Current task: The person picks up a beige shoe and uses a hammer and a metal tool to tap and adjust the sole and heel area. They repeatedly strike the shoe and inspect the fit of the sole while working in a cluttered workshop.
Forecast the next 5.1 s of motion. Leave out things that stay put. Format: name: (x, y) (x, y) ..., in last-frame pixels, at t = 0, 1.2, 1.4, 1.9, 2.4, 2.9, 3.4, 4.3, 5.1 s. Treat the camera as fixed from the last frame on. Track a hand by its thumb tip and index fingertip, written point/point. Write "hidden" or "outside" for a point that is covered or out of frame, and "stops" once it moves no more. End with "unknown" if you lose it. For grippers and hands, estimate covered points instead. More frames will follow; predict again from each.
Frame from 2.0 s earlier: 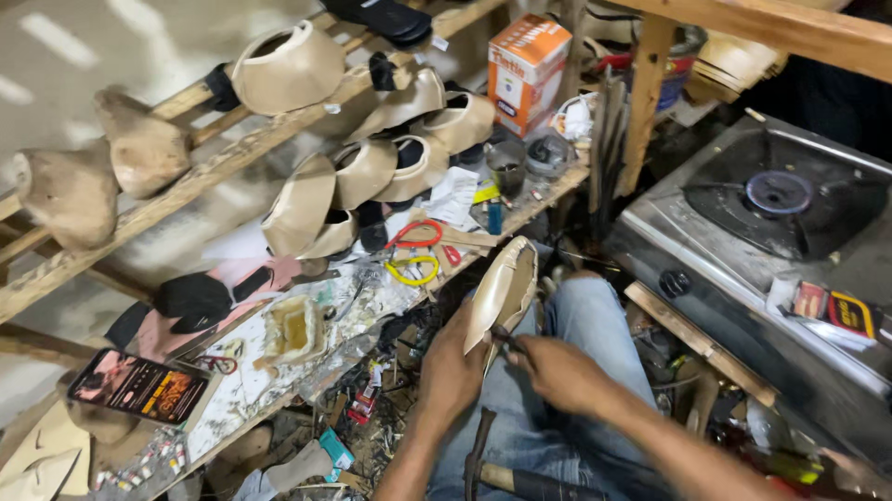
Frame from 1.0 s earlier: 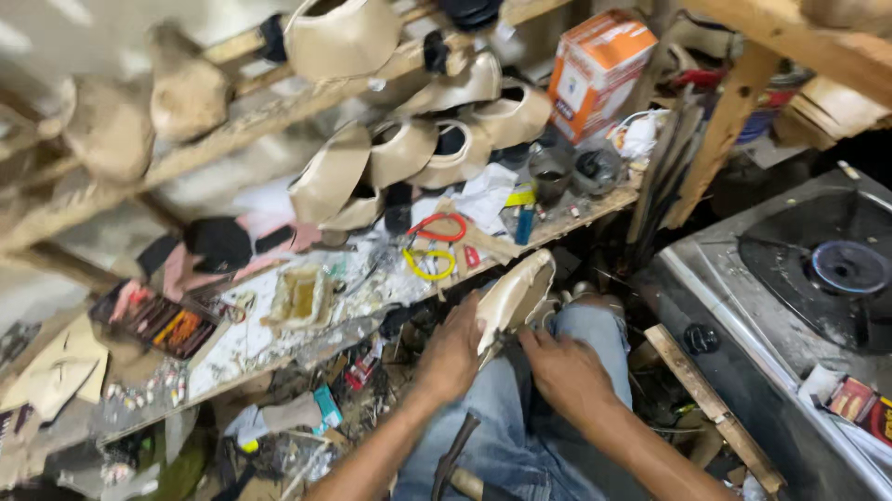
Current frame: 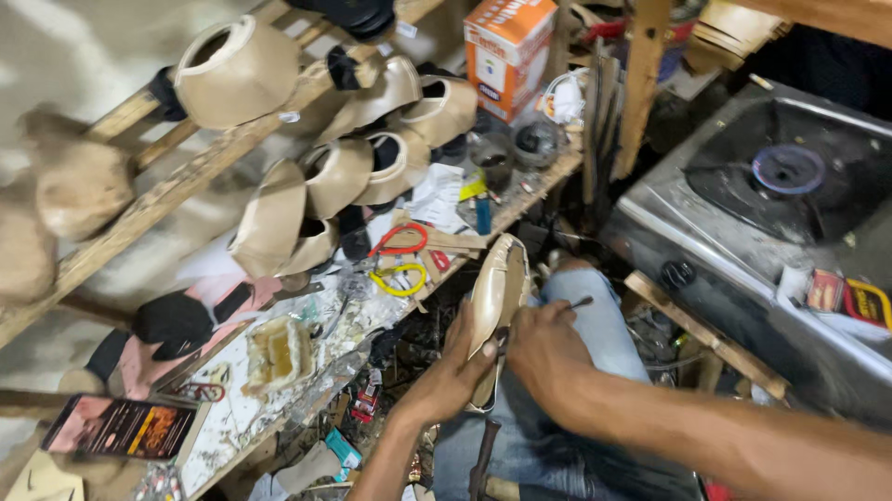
beige shoe on a last: (498, 306) (502, 289) (495, 292) (493, 292) (487, 303) (543, 298) (536, 319) (534, 349) outside
metal lasting pincers: (530, 323) (502, 324) (498, 328) (502, 315) (501, 319) (592, 435) stops
left hand: (488, 351)/(465, 301) (478, 352)/(466, 306) (476, 325)/(456, 294) (480, 331)/(454, 284) (480, 302)/(463, 278) (542, 312)/(516, 257) (498, 295)/(467, 272) (514, 341)/(505, 282) (560, 296)/(567, 281)
right hand: (545, 358)/(539, 324) (532, 340)/(528, 324) (531, 337)/(513, 314) (524, 331)/(512, 312) (536, 341)/(527, 324) (593, 313)/(582, 284) (553, 344)/(563, 265) (580, 374)/(596, 308) (836, 233)/outside

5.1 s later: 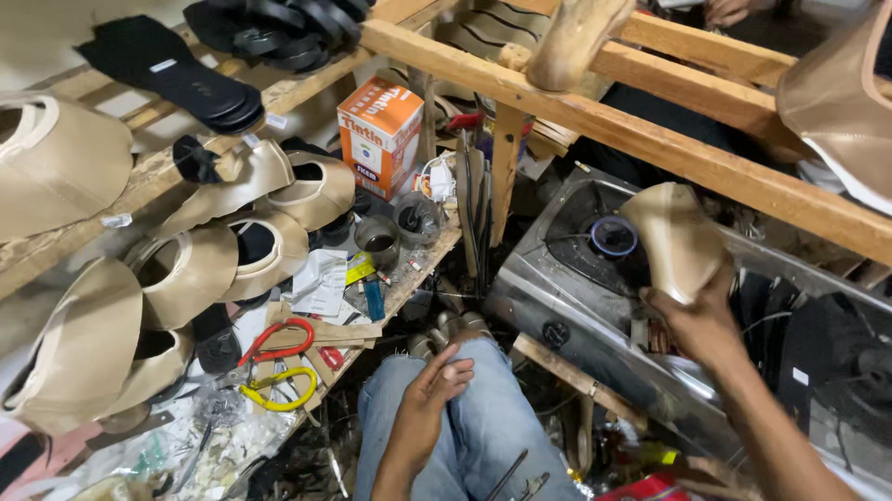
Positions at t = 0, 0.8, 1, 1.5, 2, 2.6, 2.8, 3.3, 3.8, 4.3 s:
beige shoe on a last: (676, 244) (434, 391) (435, 421) (466, 399) (462, 404) (457, 403) (462, 400) (455, 402) (448, 394) (443, 399)
left hand: (452, 368)/(455, 350) (380, 373)/(433, 351) (406, 392)/(356, 348) (381, 397)/(393, 371) (388, 404)/(395, 380) (393, 411)/(385, 380) (390, 399)/(381, 377) (389, 402)/(378, 378) (425, 400)/(396, 367) (427, 381)/(399, 338)
right hand: (647, 288)/(723, 251) (447, 419)/(453, 368) (454, 396)/(429, 370) (423, 438)/(420, 360) (415, 443)/(392, 391) (418, 438)/(403, 391) (419, 440)/(398, 393) (418, 434)/(397, 391) (420, 418)/(423, 345) (439, 448)/(432, 355)

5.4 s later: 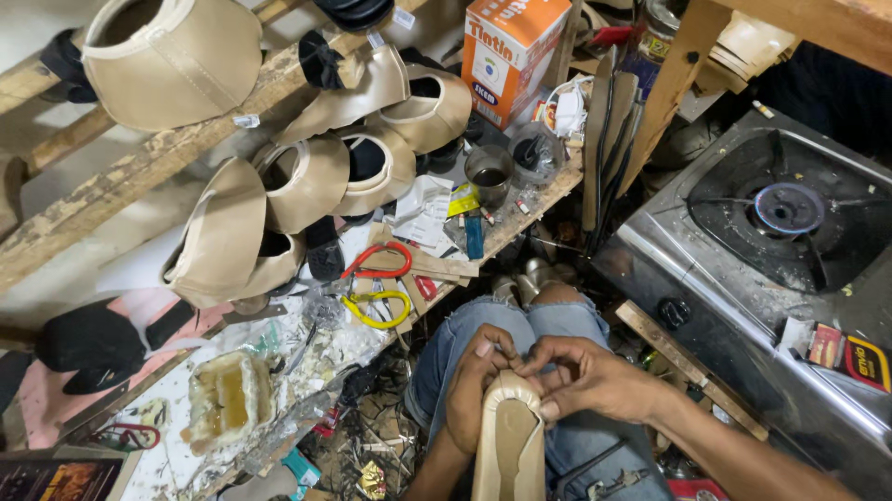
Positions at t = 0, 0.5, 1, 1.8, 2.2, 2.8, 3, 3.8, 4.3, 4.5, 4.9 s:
beige shoe on a last: (510, 445) (509, 445) (563, 360) (579, 347) (574, 345) (571, 334) (559, 342) (562, 334) (557, 339) (579, 314) (520, 314)
metal lasting pincers: (608, 473) (608, 473) (608, 473) (608, 473) (608, 473) (608, 473) (608, 473) (608, 473) (608, 473) (608, 473) (564, 454)
cobbler's hammer: (476, 474) (476, 474) (476, 474) (534, 346) (560, 357) (535, 429) (623, 356) (551, 364) (636, 402) outside outside
left hand: (481, 344)/(510, 354) (476, 340)/(504, 354) (522, 368)/(503, 330) (537, 388)/(502, 331) (531, 391)/(499, 334) (526, 371)/(499, 319) (520, 372)/(497, 324) (523, 375)/(490, 315) (558, 386)/(551, 332) (557, 383)/(554, 301) (525, 346)/(555, 308)
right hand: (548, 407)/(535, 377) (530, 430)/(531, 379) (541, 496)/(536, 451) (555, 388)/(565, 370) (534, 394)/(543, 359) (532, 421)/(532, 387) (603, 363)/(618, 354) (563, 382)/(570, 374) (606, 420)/(613, 409) (578, 490)/(580, 457) (565, 461)/(552, 432)

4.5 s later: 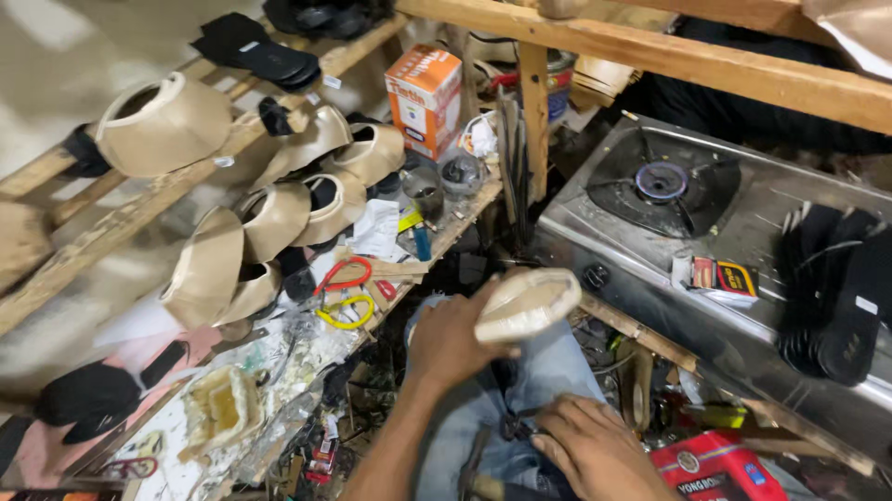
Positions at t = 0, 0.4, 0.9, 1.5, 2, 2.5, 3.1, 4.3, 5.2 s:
beige shoe on a last: (527, 306) (473, 311) (519, 356) (522, 359) (518, 363) (512, 383) (512, 383) (506, 354) (410, 314)
metal lasting pincers: (530, 423) (526, 424) (640, 405) (611, 364) (433, 276) (379, 252) (387, 249) stops
flat tan cardboard strip: (400, 270) (400, 270) (400, 270) (400, 270) (400, 270) (408, 263) (418, 254) (387, 257) (387, 257)
left hand: (507, 356)/(494, 290) (464, 317)/(492, 292) (464, 391)/(470, 325) (487, 396)/(479, 332) (479, 383)/(464, 345) (414, 325)/(396, 302) (382, 295)/(360, 263) (469, 346)/(454, 327) (426, 379)/(377, 332)
right hand: (542, 448)/(541, 422) (536, 438)/(522, 415) (632, 410)/(636, 392) (626, 378)/(626, 360) (444, 288)/(449, 267) (398, 281)/(394, 269) (460, 269)/(463, 267) (537, 351)/(548, 310) (492, 355)/(451, 308)

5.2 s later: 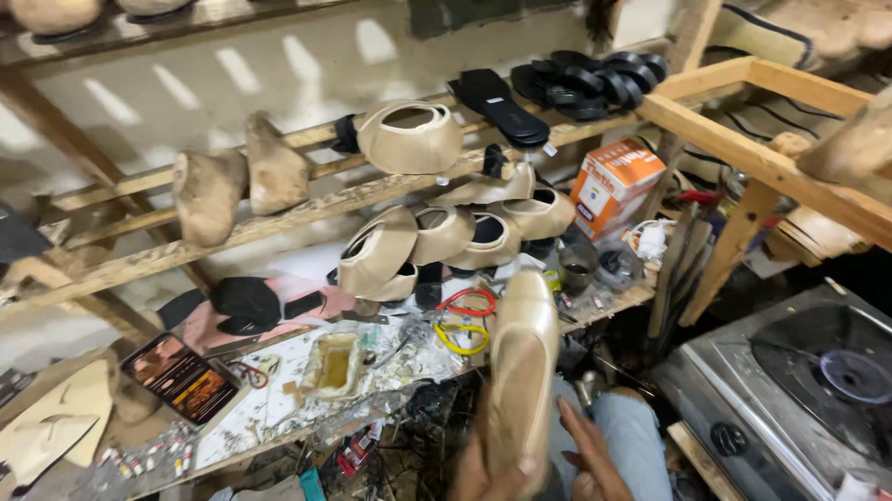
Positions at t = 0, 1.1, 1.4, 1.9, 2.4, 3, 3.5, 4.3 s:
beige shoe on a last: (523, 376) outside outside (635, 430) (636, 434) (600, 428) (607, 434) (611, 425)
left hand: (521, 448)/(489, 378) (458, 448)/(457, 415) outside/(410, 474) outside/(408, 482) (440, 478)/(434, 458) (414, 484)/(406, 469) (434, 465)/(428, 454) (453, 449)/(444, 432)
right hand: (585, 460)/(564, 392) outside outside (613, 432)/(624, 470) (617, 431)/(620, 458) (533, 430)/(540, 441) outside (588, 434)/(602, 407)

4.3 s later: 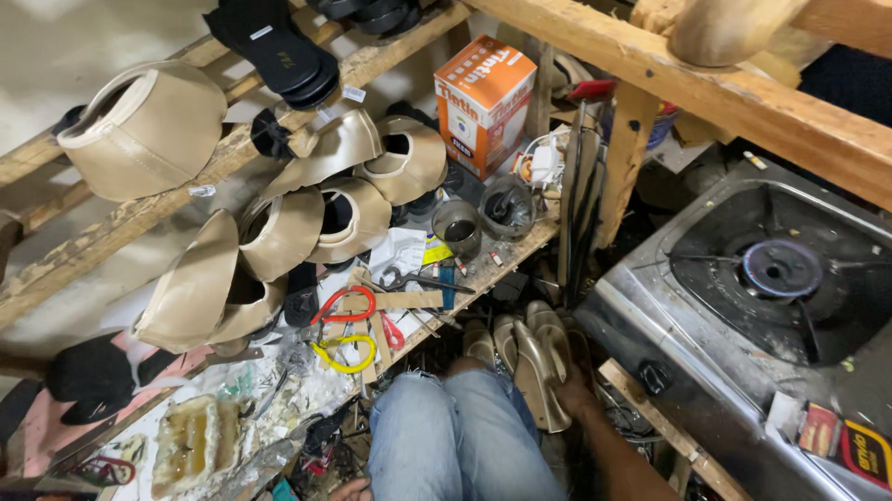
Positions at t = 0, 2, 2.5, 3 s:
beige shoe on a last: (538, 376) (504, 395) (504, 395) hidden
left hand: (387, 444)/(374, 429) (369, 431)/(370, 417) (70, 257)/(27, 227) (131, 199)/(58, 167)
right hand: (528, 376)/(539, 340) (484, 464)/(491, 428) unknown

